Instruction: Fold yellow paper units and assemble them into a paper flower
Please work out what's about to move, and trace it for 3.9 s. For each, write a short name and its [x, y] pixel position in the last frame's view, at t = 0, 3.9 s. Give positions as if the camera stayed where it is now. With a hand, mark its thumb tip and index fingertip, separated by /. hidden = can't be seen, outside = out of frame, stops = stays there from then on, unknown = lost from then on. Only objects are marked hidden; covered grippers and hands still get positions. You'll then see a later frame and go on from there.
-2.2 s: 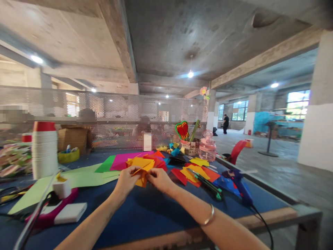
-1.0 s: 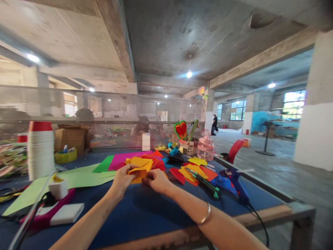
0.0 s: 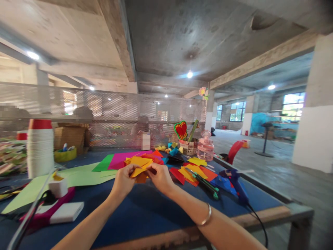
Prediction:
folded yellow paper unit: [139, 174] [136, 165]
right hand: [141, 171]/[143, 169] [136, 165]/[138, 162]

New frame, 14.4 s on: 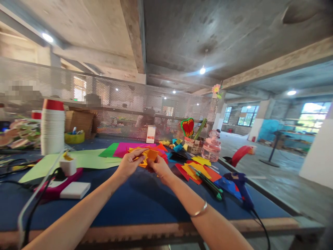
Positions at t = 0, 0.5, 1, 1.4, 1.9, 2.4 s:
left hand: [147, 151]/[146, 148] [145, 153]/[145, 149] [144, 153]/[143, 150] [143, 155]/[142, 154] [144, 155]/[144, 155] [143, 156]/[144, 156]

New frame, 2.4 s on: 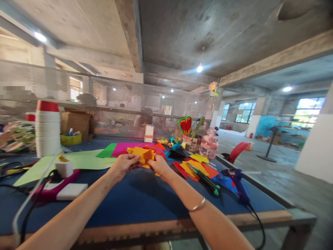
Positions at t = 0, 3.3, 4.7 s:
folded yellow paper unit: [146, 158] [145, 158] [161, 171]
left hand: [141, 155]/[142, 155] [143, 159]/[141, 157] [151, 169]/[146, 170]
right hand: [142, 158]/[143, 157] [145, 156]/[148, 153] [162, 165]/[165, 163]

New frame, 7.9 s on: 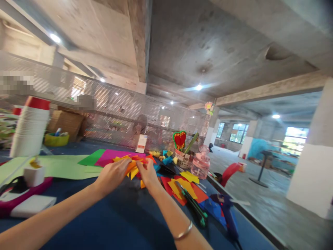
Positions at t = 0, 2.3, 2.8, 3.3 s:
yellow square paper sheet: [131, 165] [123, 179] [127, 176] [128, 179]
left hand: [132, 170]/[131, 164] [125, 166]/[127, 169] unknown
right hand: [136, 162]/[138, 159] [137, 182]/[139, 161] [141, 183]/[135, 183] [143, 183]/[141, 185]

